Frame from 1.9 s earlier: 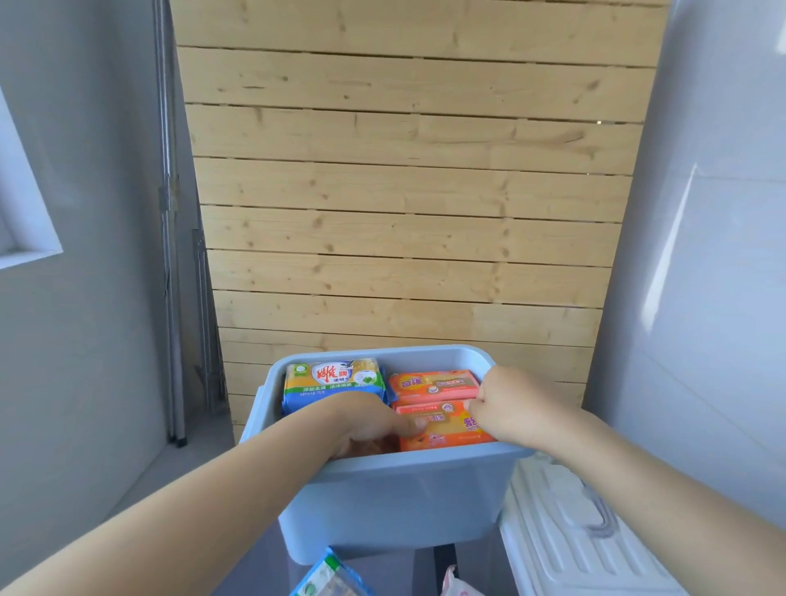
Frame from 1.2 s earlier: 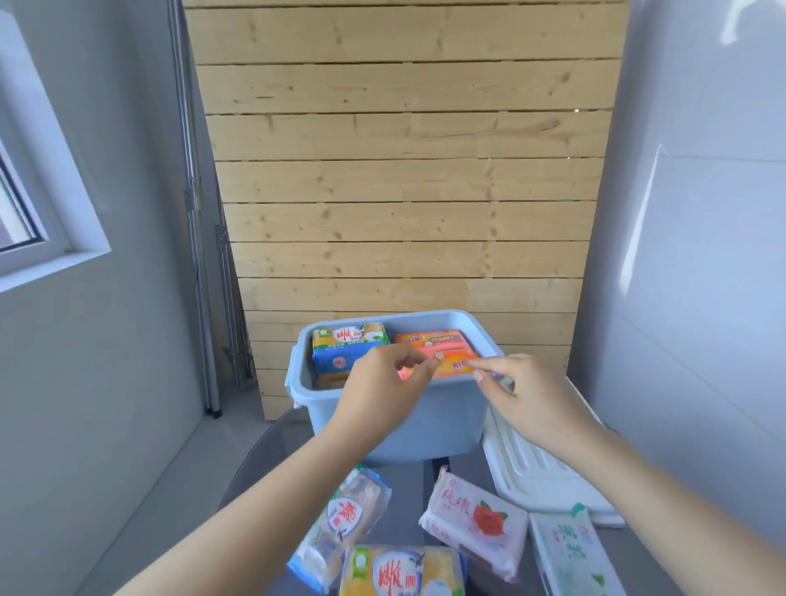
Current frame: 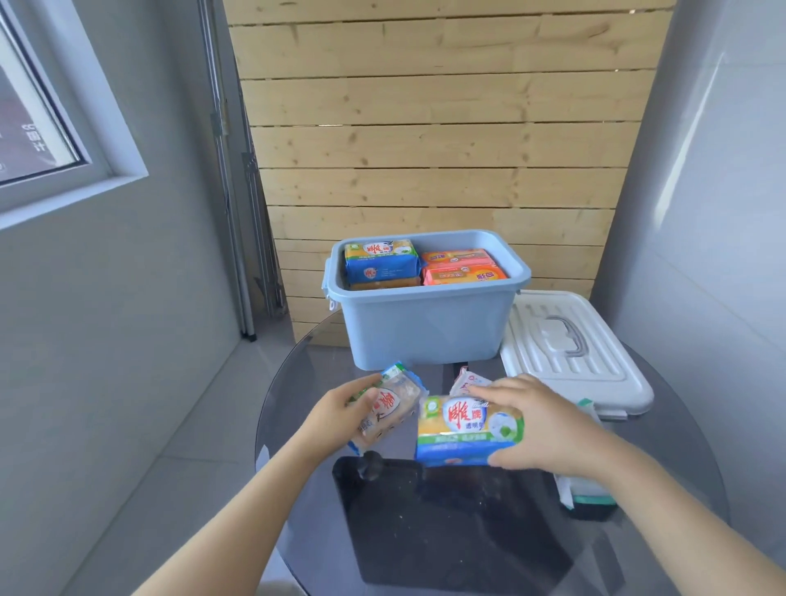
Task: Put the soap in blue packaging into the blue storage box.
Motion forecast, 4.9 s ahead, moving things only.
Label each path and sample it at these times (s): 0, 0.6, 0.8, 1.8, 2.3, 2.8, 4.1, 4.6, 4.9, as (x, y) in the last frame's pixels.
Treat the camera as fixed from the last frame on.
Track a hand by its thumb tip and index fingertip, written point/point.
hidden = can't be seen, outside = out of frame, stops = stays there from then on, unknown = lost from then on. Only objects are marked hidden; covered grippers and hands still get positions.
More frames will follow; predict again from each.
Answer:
blue and yellow soap pack: (467, 430) (508, 375) (499, 381) (408, 427) (421, 346) (388, 249) hidden hidden hidden
clear soap pack with blue edges: (384, 407) (422, 441) (422, 441) (416, 465) (425, 390) (389, 283) hidden hidden hidden
left hand: (377, 390)/(387, 378) (441, 364)/(450, 362) (458, 353)/(464, 355) (374, 408)/(373, 422) (388, 333)/(394, 345) (364, 235)/(342, 257) (387, 244)/(385, 263) (406, 234)/(392, 266) (395, 219)/(402, 250)
right hand: (484, 453)/(460, 376) (513, 405)/(519, 340) (500, 408)/(505, 345) (438, 419)/(435, 416) (458, 330)/(454, 349) (420, 239)/(425, 265) (399, 243)/(408, 291) (401, 251)/(409, 283) (427, 226)/(409, 259)

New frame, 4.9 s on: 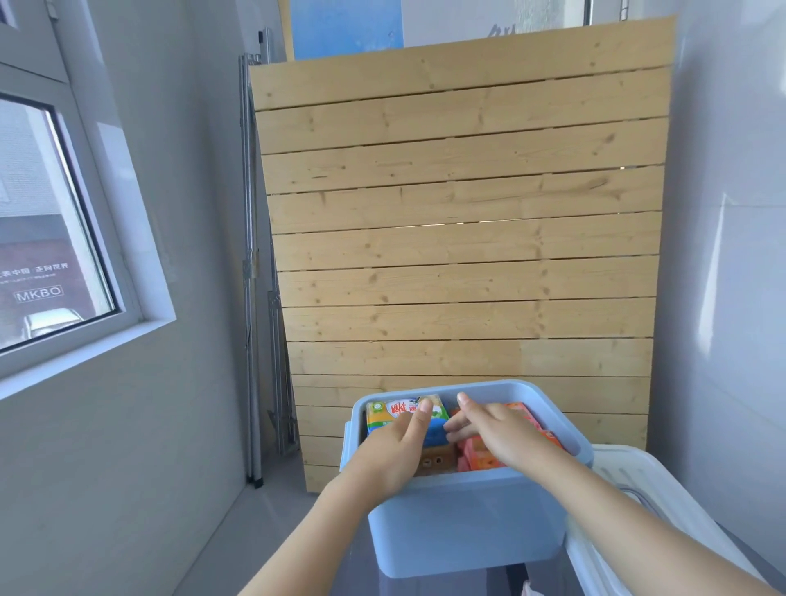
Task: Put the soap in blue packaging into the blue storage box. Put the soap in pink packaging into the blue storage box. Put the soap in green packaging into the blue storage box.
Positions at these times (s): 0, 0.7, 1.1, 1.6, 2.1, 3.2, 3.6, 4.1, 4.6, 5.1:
pale pink rose soap pack: (531, 590) (531, 590) outside (527, 569) (428, 431) (440, 482) (440, 482) (440, 482) (440, 482) hidden
green and white soap pack: outside outside outside outside outside outside outside outside outside (483, 462)
left hand: (426, 395)/(432, 416) (524, 556)/(549, 592) (532, 578)/(537, 590) (502, 547)/(486, 528) (410, 409)/(382, 404) (429, 424)/(423, 462) (587, 595)/(610, 594) outside outside (428, 432)/(448, 444)
right hand: (460, 391)/(441, 428) (592, 588)/outside outside outside/(545, 552) (460, 447)/(457, 408) (481, 405)/(459, 420) (679, 581)/(640, 588) outside outside (519, 460)/(514, 416)

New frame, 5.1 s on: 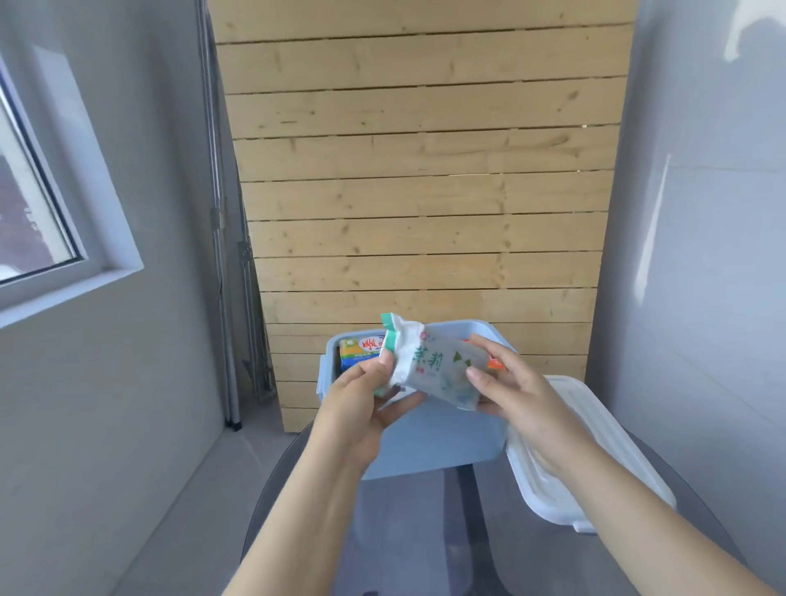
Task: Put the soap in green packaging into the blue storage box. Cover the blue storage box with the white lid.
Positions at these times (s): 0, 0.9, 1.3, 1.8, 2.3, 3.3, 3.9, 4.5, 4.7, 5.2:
green and white soap pack: (434, 362) (386, 376) (390, 381) (384, 383) (384, 383) (384, 383) (384, 383) hidden hidden hidden
white lid with gray handle: (589, 442) (589, 442) (589, 442) (589, 442) (571, 445) (536, 326) (407, 311) (418, 360) (424, 366) (423, 366)
left hand: (392, 351)/(409, 361) (375, 359)/(360, 362) (378, 367)/(356, 372) (443, 366)/(439, 360) (555, 462)/(532, 444) (506, 362)/(504, 356) (377, 314)/(358, 301) (334, 353)/(329, 378) (337, 358)/(326, 369) (343, 357)/(338, 359)
right hand: (466, 370)/(463, 336) (396, 357)/(412, 368) (397, 358)/(409, 371) (482, 378)/(469, 367) (602, 472)/(622, 447) (591, 403)/(616, 364) (489, 333)/(495, 307) (487, 317)/(487, 310) (490, 326)/(489, 320) (487, 332)/(510, 343)

